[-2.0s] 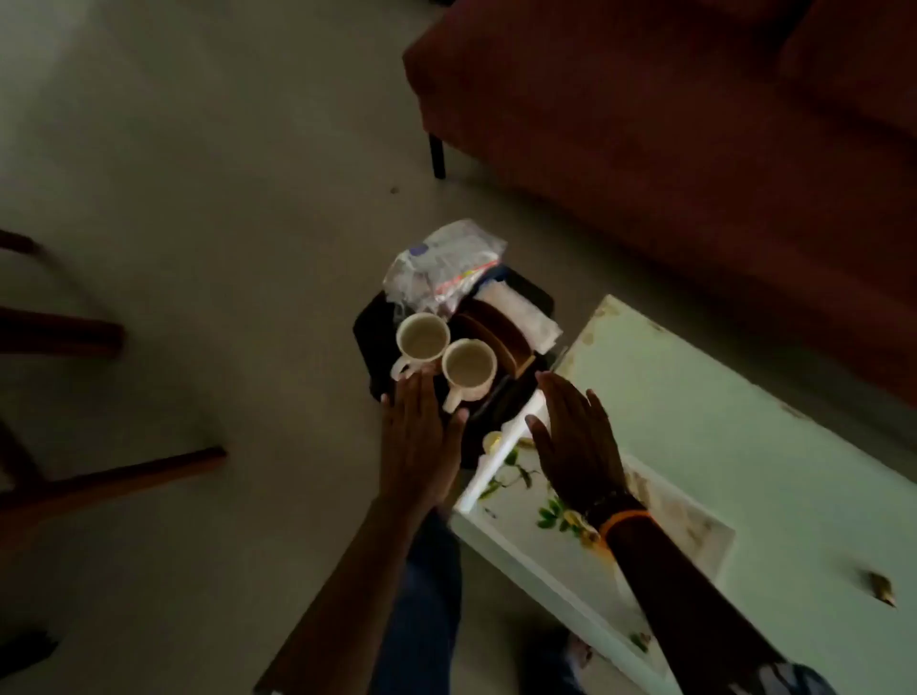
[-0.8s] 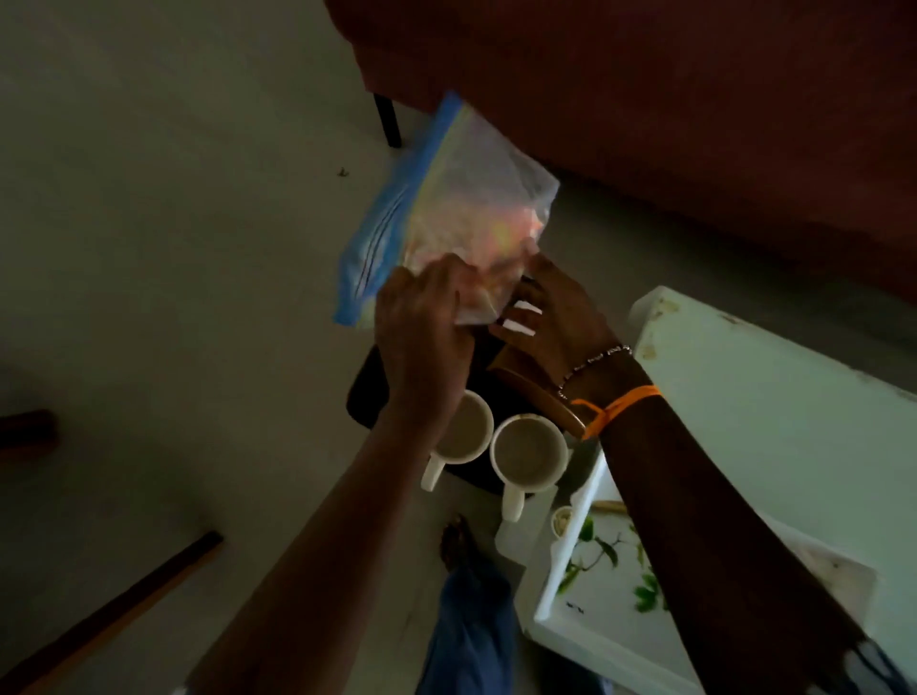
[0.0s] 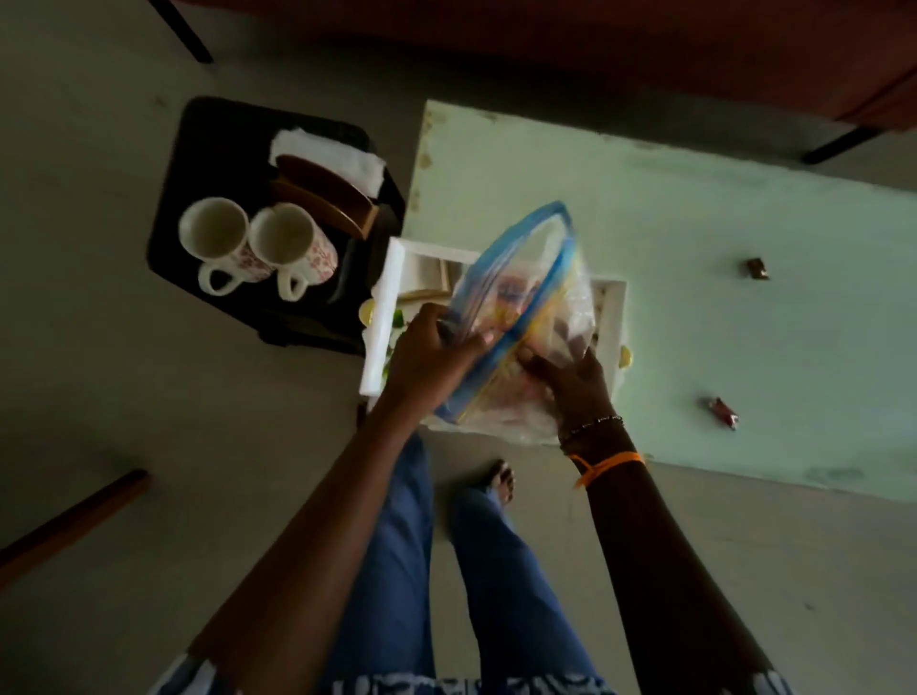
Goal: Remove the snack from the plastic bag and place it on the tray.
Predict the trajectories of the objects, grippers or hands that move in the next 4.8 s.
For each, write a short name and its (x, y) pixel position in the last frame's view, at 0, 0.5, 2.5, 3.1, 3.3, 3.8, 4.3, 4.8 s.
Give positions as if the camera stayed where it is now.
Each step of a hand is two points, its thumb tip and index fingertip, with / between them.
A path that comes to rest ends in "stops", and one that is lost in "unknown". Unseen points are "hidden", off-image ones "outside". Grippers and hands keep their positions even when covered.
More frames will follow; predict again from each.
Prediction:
clear zip bag with blue seal: (519, 330) (518, 366) (503, 433) (540, 427) (549, 422) (543, 420) (475, 434) (485, 425)
orange Kurkure snack packet: hidden hidden (475, 400) (683, 410) (628, 408) (612, 391) stops
orange Kurkure snack packet: hidden hidden hidden hidden hidden hidden (441, 402) (492, 403)
left hand: (490, 336)/(462, 323) (514, 370)/(515, 353) (466, 400)/(462, 376) (514, 383)/(507, 354) (516, 388)/(512, 357) (499, 395)/(499, 364) (409, 406)/(406, 373) (460, 400)/(441, 357)
right hand: (518, 356)/(546, 317) (503, 362)/(516, 341) (459, 403)/(472, 394) (661, 439)/(680, 424) (611, 432)/(628, 419) (602, 426)/(616, 423) (418, 406)/(430, 386) (514, 381)/(521, 370)

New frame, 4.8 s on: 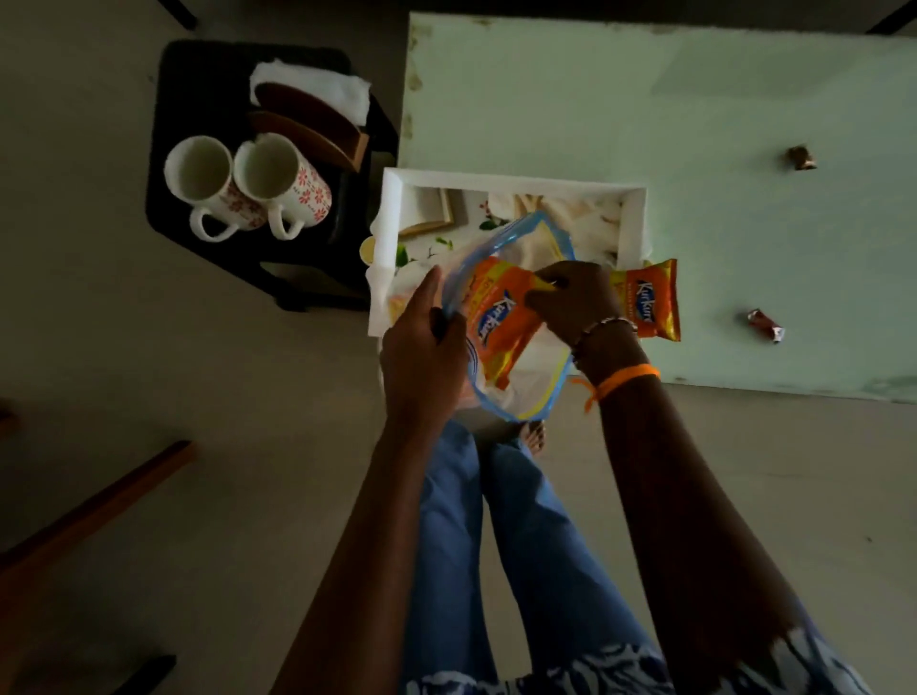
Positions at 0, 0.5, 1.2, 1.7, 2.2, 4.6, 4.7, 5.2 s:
clear zip bag with blue seal: (484, 322) (514, 312) (524, 301) (517, 304) (480, 312) (437, 365) (428, 371) (390, 397)
orange Kurkure snack packet: (499, 315) (692, 266) (629, 218) (644, 226) stops
orange Kurkure snack packet: hidden hidden hidden hidden (445, 325) (549, 198) stops
orange Kurkure snack packet: hidden hidden hidden hidden hidden (398, 371) (400, 375) (415, 396)
left hand: (459, 306)/(436, 265) (522, 296)/(503, 258) (537, 293)/(517, 255) (523, 287)/(502, 250) (420, 325)/(405, 274) (378, 381)/(366, 334) unknown
right hand: (521, 291)/(529, 282) (759, 252)/(751, 239) (612, 244)/(609, 200) (587, 297)/(593, 241) (464, 317)/(458, 303) (405, 346)/(403, 350) unknown

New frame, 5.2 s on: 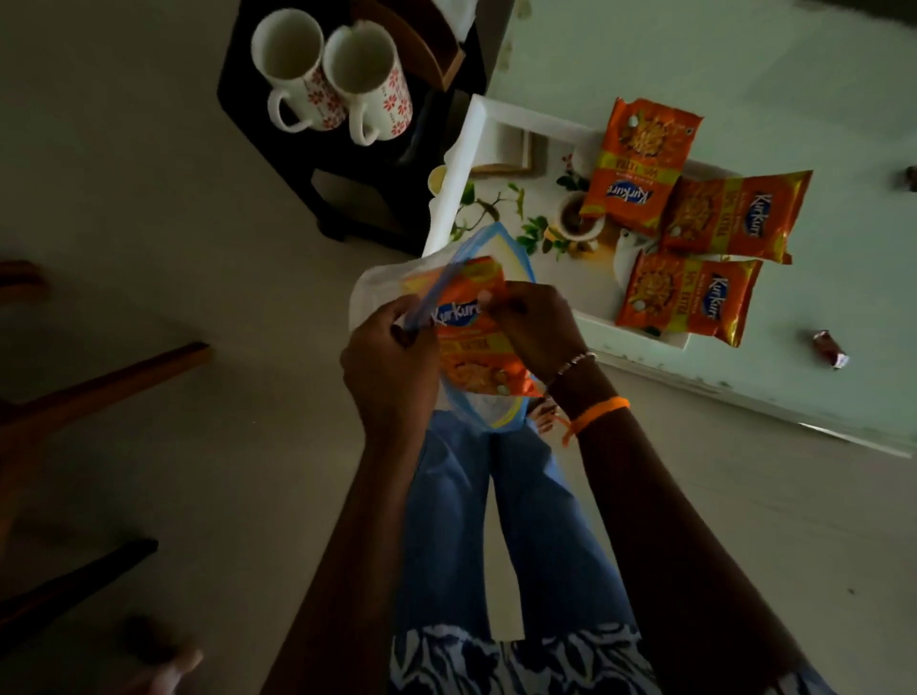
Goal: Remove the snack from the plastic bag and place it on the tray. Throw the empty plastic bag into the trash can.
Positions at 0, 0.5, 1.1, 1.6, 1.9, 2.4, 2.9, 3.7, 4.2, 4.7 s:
clear zip bag with blue seal: (447, 322) (462, 303) (469, 299) (477, 288) (472, 269) (532, 288) (553, 259) (570, 241) (625, 279) (716, 241)
orange Kurkure snack packet: (473, 327) (684, 273) (580, 298) (583, 291) (579, 307) stops
left hand: (427, 315)/(420, 295) (440, 323)/(428, 285) (453, 314)/(440, 275) (464, 306)/(437, 265) (473, 270)/(458, 247) (436, 260)/(446, 275) (448, 239)/(446, 204) (548, 163)/(538, 117) (572, 268)/(585, 268) (627, 233)/(663, 216)
right hand: (480, 292)/(480, 310) (677, 286)/(699, 269) (567, 356)/(556, 356) (584, 335)/(584, 276) (497, 353)/(514, 324) (595, 255)/(604, 244) (648, 278)/(660, 231) (600, 266)/(614, 201) (673, 278)/(661, 247) (812, 271)/(718, 239)

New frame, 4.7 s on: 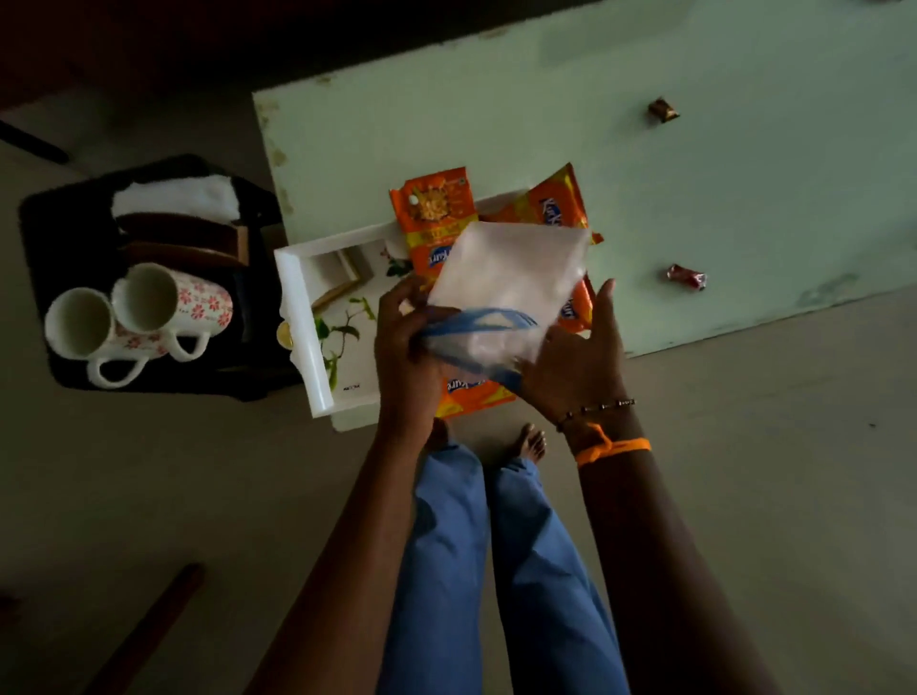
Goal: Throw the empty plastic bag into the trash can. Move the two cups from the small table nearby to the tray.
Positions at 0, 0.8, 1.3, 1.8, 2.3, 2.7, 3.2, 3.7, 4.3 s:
clear zip bag with blue seal: (502, 297) (740, 220) outside outside outside outside outside hidden hidden
left hand: (431, 330)/(449, 301) (689, 202)/(716, 180) outside outside outside outside outside (535, 291)/(542, 272) (300, 377)/(295, 357)
right hand: (585, 280)/(514, 281) (740, 236)/(729, 211) outside outside outside outside outside (565, 282)/(564, 278) (331, 349)/(323, 356)

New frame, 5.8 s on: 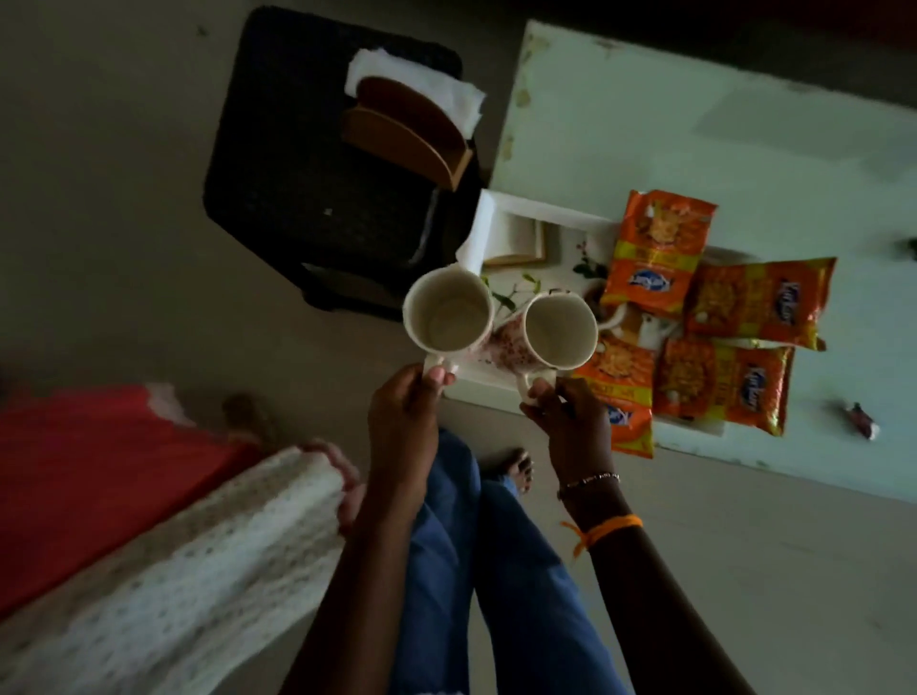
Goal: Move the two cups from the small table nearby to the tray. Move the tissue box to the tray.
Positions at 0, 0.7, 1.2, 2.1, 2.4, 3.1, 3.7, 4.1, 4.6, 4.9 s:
white mug with red flowers: (450, 315) (498, 339) stops
white mug with red flowers: (549, 334) (571, 364) (574, 352) stops
brown wooden tissue holder: (407, 132) (407, 132) (407, 132) (407, 134) (401, 149) (542, 274) (531, 299) (520, 306) stops
left hand: (436, 366)/(450, 379) (483, 377)/(490, 389) (475, 377)/(475, 382) (344, 178)/(351, 167) (331, 162)/(339, 151) (475, 260)/(483, 247) (492, 285)/(494, 310) (446, 250)/(456, 248) (374, 146)/(385, 145) (367, 137)/(377, 131)
right hand: (534, 384)/(534, 383) (546, 403)/(554, 415) (565, 390)/(570, 399) (418, 135)/(443, 87) (406, 149)/(425, 103) (573, 287)/(588, 248) (569, 308)/(572, 267) (549, 249)/(553, 224) (453, 117)/(482, 129) (444, 110)/(455, 119)

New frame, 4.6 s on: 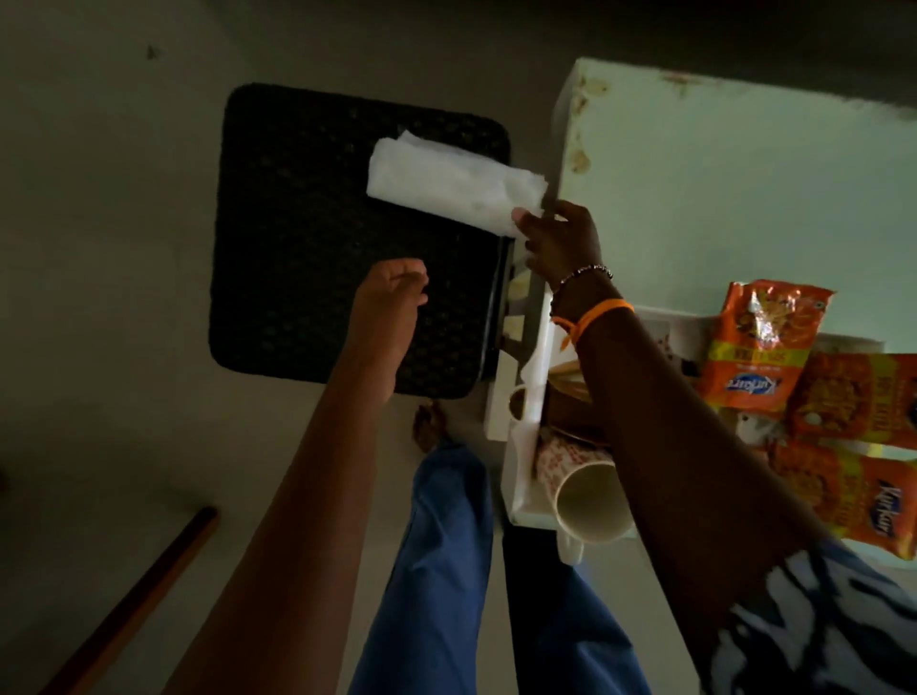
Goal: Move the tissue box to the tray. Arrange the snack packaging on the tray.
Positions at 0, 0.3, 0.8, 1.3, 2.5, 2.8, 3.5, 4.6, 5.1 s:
orange Kurkure snack packet: (845, 494) (845, 494) (845, 494) (845, 494) (845, 494) (845, 494) (846, 497) (881, 512) (881, 512)
orange Kurkure snack packet: (727, 507) (727, 507) (727, 507) (727, 507) (727, 507) (723, 512) (729, 516) (740, 525) (740, 525)
folded white tissues: (456, 183) (462, 188) (619, 334) (654, 429) (650, 439) stops
left hand: (416, 270)/(426, 259) (408, 266)/(419, 255) (517, 353)/(529, 338) (594, 429)/(591, 396) (656, 504)/(673, 487) (783, 529)/(799, 513) (738, 578)/(768, 508) (763, 423)/(747, 367) (764, 428)/(738, 390)
right hand: (507, 214)/(535, 211) (496, 210)/(507, 213) (672, 354)/(672, 329) (716, 436)/(719, 404) (792, 491)/(796, 460) (678, 520)/(701, 456) (885, 517)/(906, 492) (823, 424)/(816, 377) (753, 417)/(767, 369)

